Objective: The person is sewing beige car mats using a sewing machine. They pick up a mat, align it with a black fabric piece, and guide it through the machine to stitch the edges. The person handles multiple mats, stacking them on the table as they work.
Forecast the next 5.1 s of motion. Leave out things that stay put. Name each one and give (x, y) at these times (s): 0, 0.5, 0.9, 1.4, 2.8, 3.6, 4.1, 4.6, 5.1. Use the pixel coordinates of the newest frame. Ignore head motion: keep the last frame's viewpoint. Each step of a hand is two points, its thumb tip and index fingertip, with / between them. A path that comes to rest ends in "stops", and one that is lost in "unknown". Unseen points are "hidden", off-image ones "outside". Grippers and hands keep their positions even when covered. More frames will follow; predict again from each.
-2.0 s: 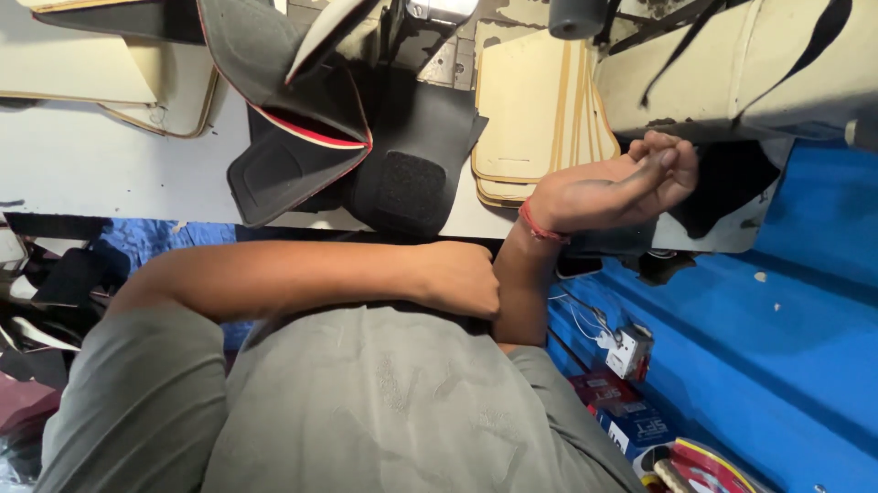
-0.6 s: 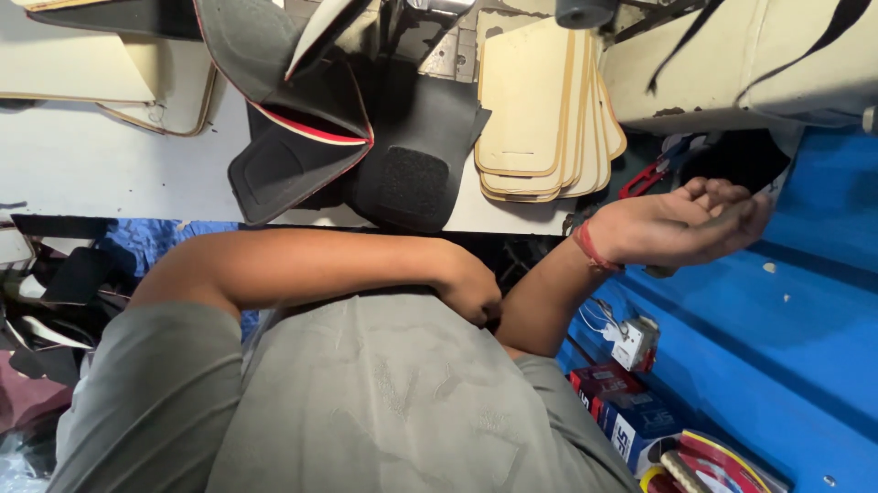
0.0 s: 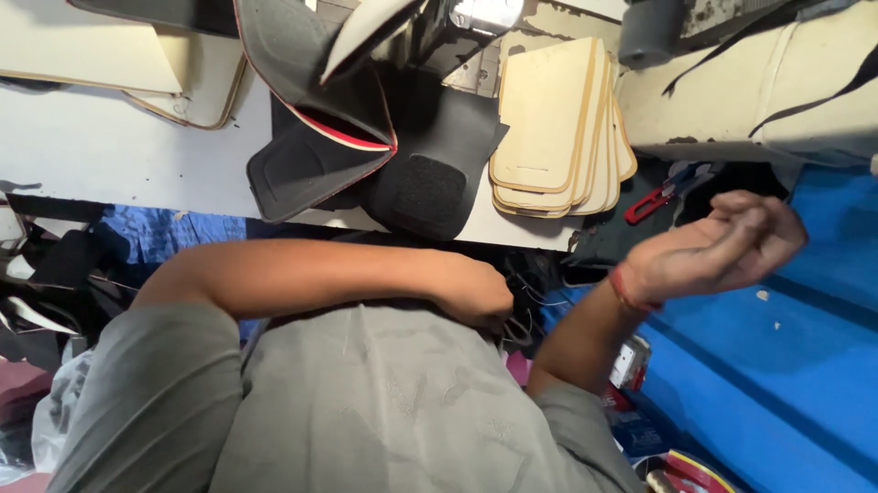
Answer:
black fabric piece: (436, 162) (560, 191) (533, 157) (527, 144) outside (382, 124) (317, 57) (330, 7) (347, 118)
beige mat with tan edging: (540, 116) (540, 116) (540, 116) (540, 116) (540, 116) (608, 93) (470, 165) (449, 167) (482, 237)
sewn beige mat with black backing: (309, 71) (309, 71) (309, 71) (163, 58) (260, 53) (208, 32) stops
left hand: (492, 334)/(485, 322) (468, 218)/(456, 177) (415, 190)/(400, 148) (315, 71)/(310, 26) outside (355, 113)/(368, 68) (283, 38)/(276, 3) outside (300, 119)/(301, 95)
right hand: (762, 222)/(774, 208) (606, 240)/(583, 182) (545, 177)/(574, 140) (558, 174)/(569, 149) (513, 141)/(578, 109) (623, 138)/(681, 98) (508, 197)/(514, 178) (489, 201)/(492, 183) (521, 232)/(536, 219)

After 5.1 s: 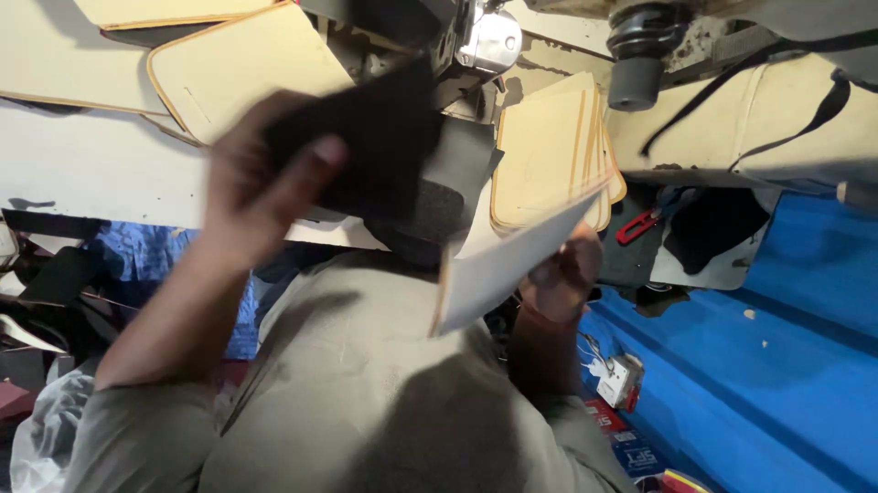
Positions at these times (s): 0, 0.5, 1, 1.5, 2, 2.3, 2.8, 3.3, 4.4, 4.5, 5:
black fabric piece: (364, 144) (421, 122) hidden hidden hidden hidden hidden hidden hidden hidden hidden
beige mat with tan edging: (514, 263) (418, 192) (421, 195) (428, 218) (417, 199) (411, 194) (409, 181) (398, 146) (408, 113) (410, 113) (407, 96)
left hand: (329, 148)/(330, 125) (333, 153)/(390, 142) (388, 192)/(412, 158) (401, 202)/(419, 182) (394, 178)/(395, 172) (392, 174)/(394, 170) (388, 161)/(389, 154) (381, 113)/(379, 98) (388, 63)/(388, 38) (392, 61)/(389, 37) (387, 36)/(391, 20)
right hand: (531, 253)/(544, 241) (466, 221)/(484, 195) (466, 225)/(493, 199) (485, 188)/(474, 179) (475, 161)/(473, 143) (475, 148)/(479, 137) (474, 128)/(472, 134) (464, 108)/(448, 113) (761, 178)/(829, 179) (777, 177)/(845, 176) (603, 193)/(630, 156)

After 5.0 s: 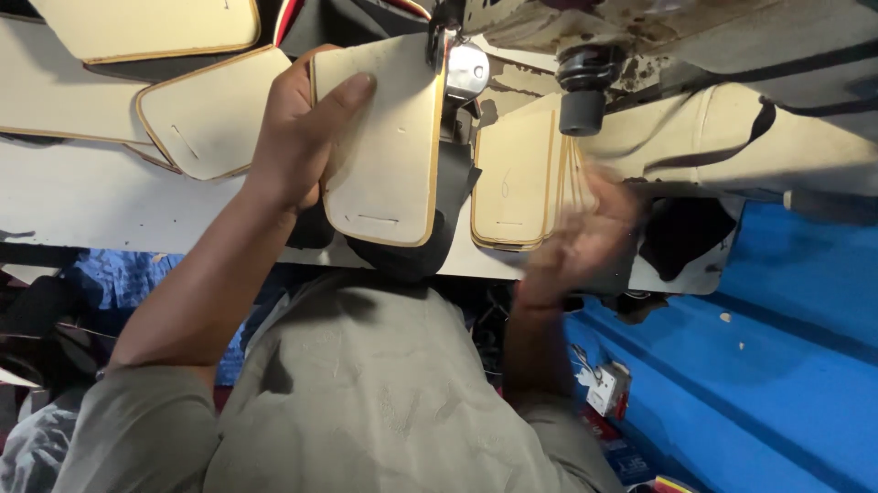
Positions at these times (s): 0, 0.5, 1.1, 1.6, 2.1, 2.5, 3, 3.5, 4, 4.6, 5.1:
beige mat with tan edging: (381, 140) (376, 130) (376, 132) (376, 114) (380, 102) (379, 79) (378, 63) (379, 41) (369, 32) (335, 70) (346, 74)
left hand: (363, 80)/(367, 64) (364, 162)/(363, 121) (363, 155)/(364, 131) (370, 186)/(374, 149) (374, 166)/(384, 128) (379, 136)/(387, 106) (377, 103)/(389, 75) (378, 69)/(385, 36) (370, 45)/(366, 13) (347, 109)/(345, 87) (385, 123)/(377, 101)
right hand: (573, 216)/(596, 181) (432, 201)/(413, 193) (422, 230)/(410, 228) (432, 213)/(408, 209) (440, 192)/(413, 191) (438, 169)/(414, 178) (436, 166)/(417, 173) (407, 222)/(405, 215) (402, 218)/(401, 210) stops

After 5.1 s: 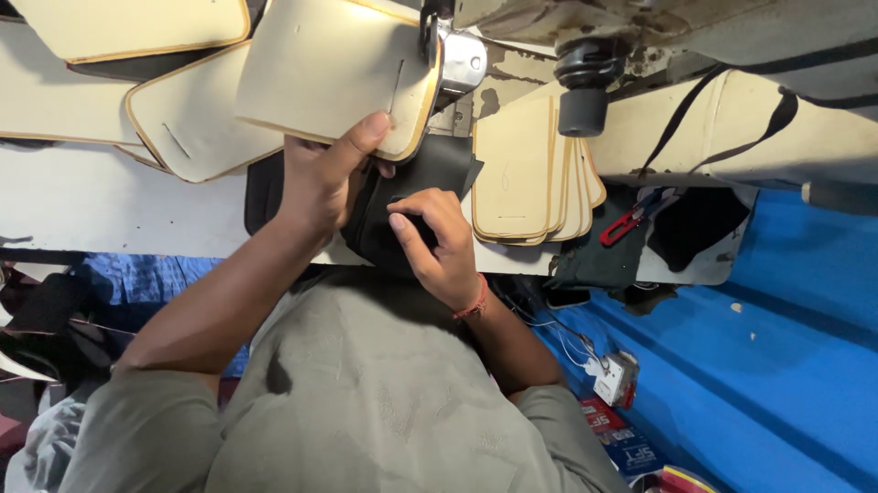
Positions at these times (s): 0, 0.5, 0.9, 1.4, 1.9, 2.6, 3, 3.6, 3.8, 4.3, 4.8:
beige mat with tan edging: (340, 71) (348, 64) (349, 44) (344, 50) (352, 71) (362, 83) (368, 77) (365, 107) (374, 107) (379, 113) (379, 90)
sewn beige mat with red trim: hidden hidden hidden hidden hidden hidden hidden (274, 31) (287, 47) (284, 57) (284, 57)
left hand: (382, 121)/(373, 99) (395, 103)/(393, 95) (389, 79)/(400, 80) (377, 77)/(406, 106) (373, 90)/(416, 132) (397, 111)/(443, 117) (327, 144)/(293, 105) (334, 120)/(304, 86) (346, 129)/(334, 96) (355, 147)/(341, 117) (364, 142)/(353, 101)
right hand: (396, 219)/(394, 211) (395, 220)/(393, 212) (396, 220)/(394, 212) (396, 220)/(394, 212) (405, 231)/(402, 212) (401, 234)/(403, 193) (400, 219)/(400, 204) (413, 215)/(399, 195) (411, 214)/(391, 201) (441, 207)/(415, 192) (443, 174)/(416, 161)

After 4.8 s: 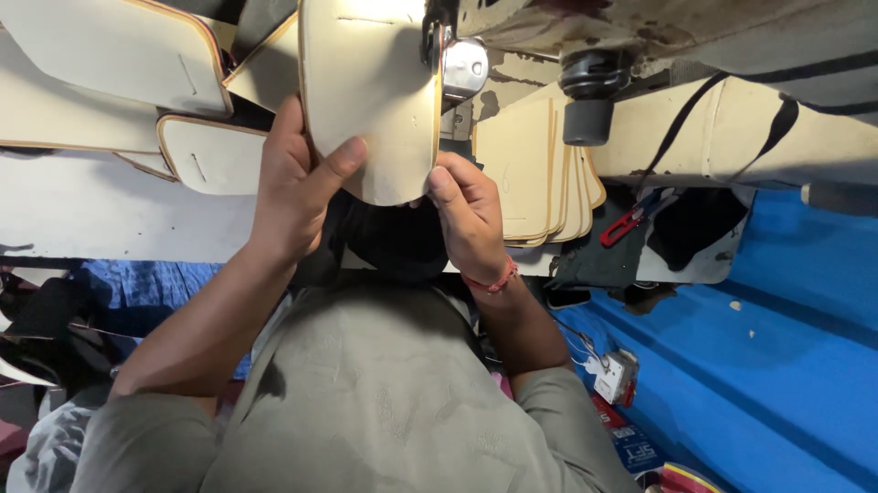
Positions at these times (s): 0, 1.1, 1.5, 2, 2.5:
beige mat with tan edging: (370, 89) (375, 74) (379, 63) (376, 45) (369, 34)
left hand: (357, 142)/(344, 100) (374, 146)/(325, 73) (380, 121)/(331, 47) (373, 73)/outside (371, 58)/outside
right hand: (437, 173)/(410, 161) (439, 160)/(424, 162) (445, 136)/(431, 138) (628, 200)/(643, 186) (723, 196)/(784, 198)

